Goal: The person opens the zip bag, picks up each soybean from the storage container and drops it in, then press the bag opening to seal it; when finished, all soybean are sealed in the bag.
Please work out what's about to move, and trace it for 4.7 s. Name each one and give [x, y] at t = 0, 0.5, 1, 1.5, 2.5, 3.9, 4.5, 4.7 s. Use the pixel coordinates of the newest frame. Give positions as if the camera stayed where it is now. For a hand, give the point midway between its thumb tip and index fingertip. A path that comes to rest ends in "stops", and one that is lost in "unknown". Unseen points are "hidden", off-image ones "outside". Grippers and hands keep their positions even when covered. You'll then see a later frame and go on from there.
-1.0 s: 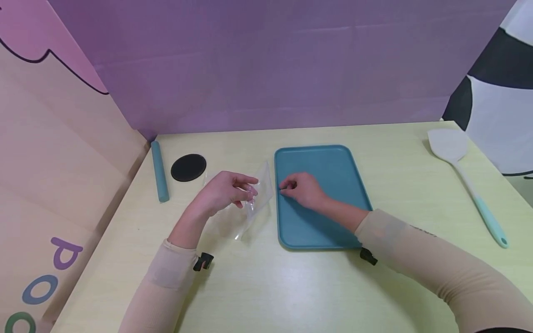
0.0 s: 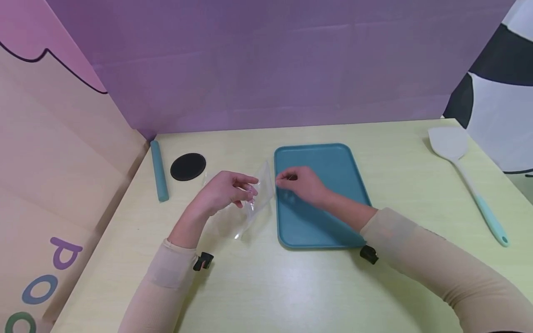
clear plastic zip bag: [246, 204] [246, 205] [246, 205] [247, 205] [248, 204] [260, 207] stops
left hand: [267, 188] [267, 188] [266, 188] [266, 188] [264, 193] [277, 189] stops
right hand: [286, 181] [281, 176] [275, 187] [278, 178] [293, 173] [285, 188] stops

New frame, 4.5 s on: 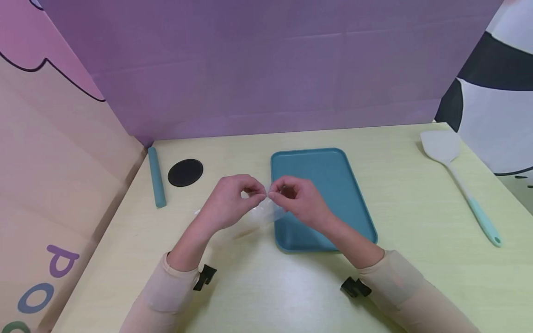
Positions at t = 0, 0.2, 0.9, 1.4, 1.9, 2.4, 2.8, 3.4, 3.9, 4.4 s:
clear plastic zip bag: [257, 213] [259, 211] [262, 207] [263, 205] [264, 204] [266, 205] stops

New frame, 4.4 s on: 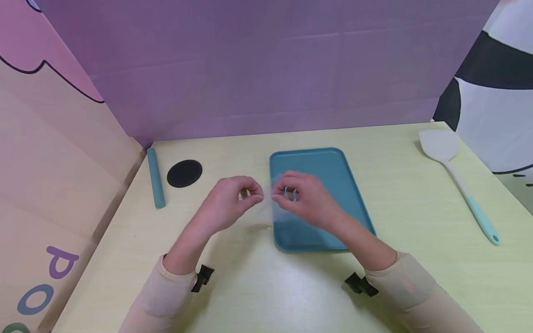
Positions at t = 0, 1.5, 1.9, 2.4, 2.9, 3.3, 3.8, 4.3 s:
clear plastic zip bag: [266, 206] [268, 206] [267, 205] [267, 208] [266, 208] [271, 201] [282, 190] [283, 182]
left hand: [272, 198] [273, 197] [269, 194] [272, 195] [269, 196] [267, 180] [271, 196] [266, 186]
right hand: [284, 198] [287, 200] [288, 199] [287, 201] [285, 200] [293, 188] [301, 175] [313, 154]

